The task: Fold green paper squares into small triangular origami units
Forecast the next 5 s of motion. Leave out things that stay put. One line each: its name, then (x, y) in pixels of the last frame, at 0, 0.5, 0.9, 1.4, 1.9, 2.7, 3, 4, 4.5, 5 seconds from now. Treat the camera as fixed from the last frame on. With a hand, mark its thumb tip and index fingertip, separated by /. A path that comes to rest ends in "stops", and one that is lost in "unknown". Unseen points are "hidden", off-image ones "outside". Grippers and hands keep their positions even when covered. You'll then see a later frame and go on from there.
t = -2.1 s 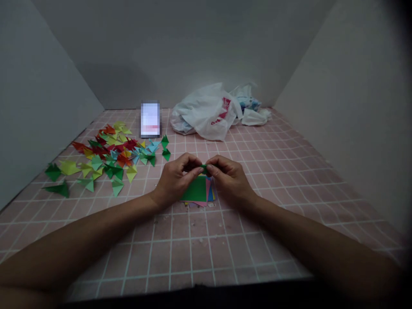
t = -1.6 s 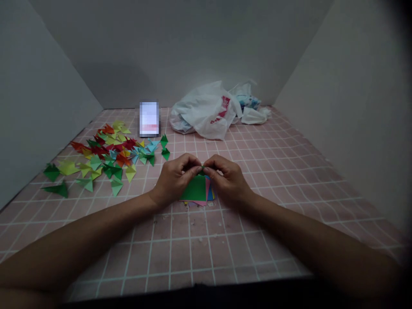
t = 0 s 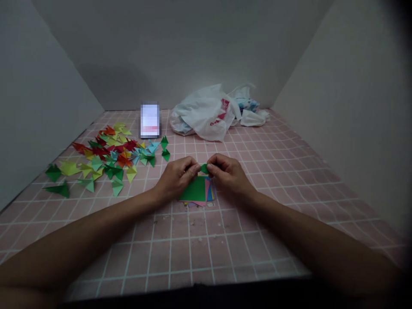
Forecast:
left hand: (202, 168)/(198, 174) (201, 166)/(197, 170) (203, 167)/(198, 171) (200, 168)/(194, 167) (202, 170)/(198, 169) (197, 167)/(201, 171) (198, 167)/(200, 170) (201, 170)/(198, 170) (197, 170)/(198, 172) (196, 170)/(198, 173)
right hand: (205, 167)/(209, 173) (204, 165)/(208, 171) (210, 159)/(211, 164) (206, 167)/(208, 168) (206, 167)/(207, 171) (201, 169)/(204, 166) (202, 171)/(199, 169) (204, 170)/(204, 170) (201, 173)/(206, 175) (200, 172)/(204, 170)

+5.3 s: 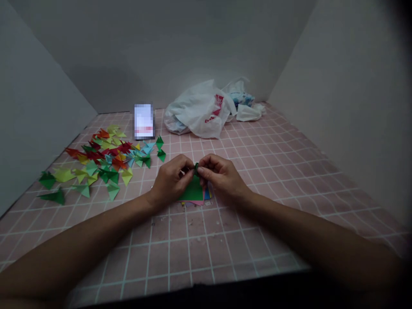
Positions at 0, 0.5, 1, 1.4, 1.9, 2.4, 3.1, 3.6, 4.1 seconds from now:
right hand: (196, 170)/(200, 170) (200, 171)/(201, 174) (203, 166)/(205, 168) (197, 167)/(203, 169) (198, 168)/(200, 171) (201, 166)/(202, 167) (204, 167)/(202, 168) (203, 168)/(200, 170) (199, 168)/(199, 174)

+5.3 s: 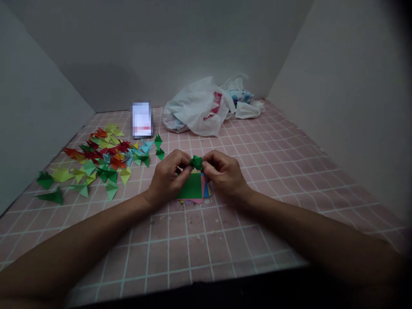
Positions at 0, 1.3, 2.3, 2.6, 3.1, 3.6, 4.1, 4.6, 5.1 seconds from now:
folded green origami paper: (196, 162) (197, 172) (194, 164) (194, 164) (195, 166) (195, 171) (197, 174) stops
left hand: (190, 167)/(188, 171) (192, 175)/(193, 180) (193, 163)/(186, 160) (192, 165)/(187, 161) (196, 167)/(188, 162) (196, 170)/(189, 164) (198, 170)/(193, 165) stops
right hand: (201, 164)/(202, 168) (196, 170)/(200, 167) (196, 168)/(202, 164) (196, 161)/(201, 168) (194, 165)/(199, 169) (194, 172)/(199, 166) stops

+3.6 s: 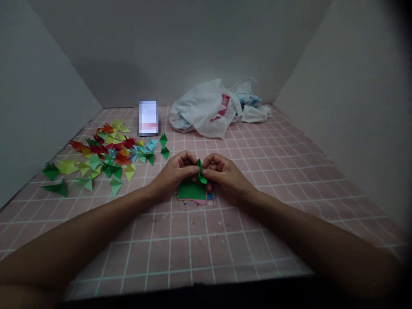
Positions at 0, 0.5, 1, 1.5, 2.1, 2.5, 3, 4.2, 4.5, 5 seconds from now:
folded green origami paper: (201, 172) (202, 174) (204, 176) (203, 176) (203, 175) (202, 174) (203, 174) (205, 179) (206, 178) (197, 161)
left hand: (202, 170)/(195, 164) (204, 170)/(199, 166) (204, 166)/(200, 166) (204, 168)/(200, 167) (200, 171)/(200, 162) (203, 170)/(200, 167) (203, 172)/(200, 166) (201, 173)/(200, 175) (205, 174)/(201, 177) (193, 161)/(189, 161)
right hand: (200, 173)/(205, 167) (200, 170)/(206, 169) (201, 170)/(206, 170) (200, 171)/(205, 171) (201, 170)/(205, 172) (201, 169)/(206, 171) (202, 169)/(206, 171) (201, 169)/(205, 173) (203, 167)/(208, 174) (196, 168)/(205, 179)

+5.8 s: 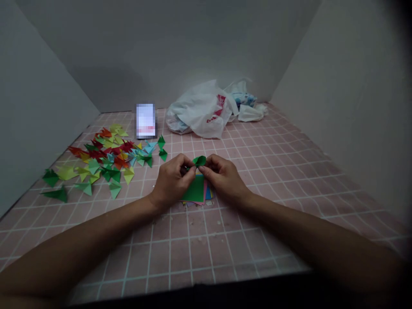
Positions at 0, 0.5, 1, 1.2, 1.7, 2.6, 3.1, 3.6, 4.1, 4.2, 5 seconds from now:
folded green origami paper: (200, 161) (201, 163) (202, 164) (202, 164) (202, 165) (199, 175) (199, 173) (197, 171) (197, 175) stops
left hand: (193, 168)/(192, 169) (200, 172)/(194, 171) (199, 174)/(196, 176) (198, 175)/(196, 177) (200, 175)/(197, 177) (203, 166)/(199, 169) (202, 167)/(198, 168) (200, 164)/(197, 168) (199, 169)/(195, 170) stops

